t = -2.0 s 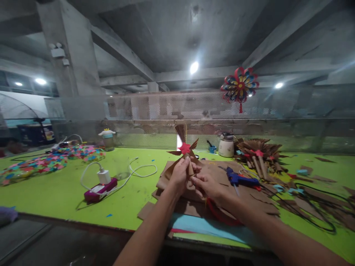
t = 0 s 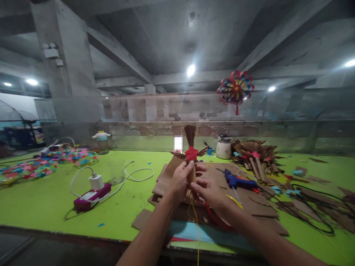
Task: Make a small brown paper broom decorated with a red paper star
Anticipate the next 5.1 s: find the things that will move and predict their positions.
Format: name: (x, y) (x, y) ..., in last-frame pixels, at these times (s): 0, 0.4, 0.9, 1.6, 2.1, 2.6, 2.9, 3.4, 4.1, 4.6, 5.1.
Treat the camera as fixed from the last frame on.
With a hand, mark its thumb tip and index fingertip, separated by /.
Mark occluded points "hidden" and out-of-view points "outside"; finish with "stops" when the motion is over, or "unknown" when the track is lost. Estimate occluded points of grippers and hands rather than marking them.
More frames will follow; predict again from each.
brown paper broom with red star and yellow string: (191, 157) (192, 158) (193, 157) (199, 161) (191, 157) (194, 160) (195, 160) (190, 156) (188, 156) (188, 156) (184, 155)
left hand: (193, 163)/(199, 162) (194, 163)/(198, 164) (196, 163)/(199, 166) (200, 165)/(202, 168) (194, 162)/(198, 161) (197, 166)/(200, 167) (195, 167)/(200, 168) (194, 161)/(196, 162) (193, 160)/(196, 161) (192, 160)/(195, 161) (187, 159)/(191, 159)
right hand: (190, 185)/(193, 192) (191, 187)/(193, 193) (207, 165)/(207, 173) (215, 157)/(212, 159) (202, 173)/(198, 182) (192, 188)/(194, 196) (192, 190)/(194, 199) (188, 190)/(190, 189) (191, 186)/(190, 191) (190, 192)/(188, 199) (191, 197)/(190, 207)

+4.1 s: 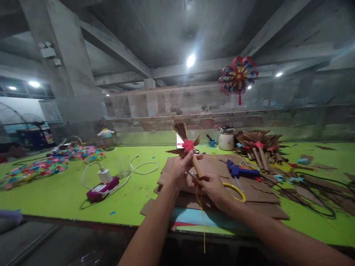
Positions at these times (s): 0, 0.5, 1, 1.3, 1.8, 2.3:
right hand: (193, 176)/(192, 181) (192, 182)/(191, 189) (192, 186)/(192, 195) (194, 187)/(199, 195) (194, 193)/(198, 203) (200, 194)/(206, 208)

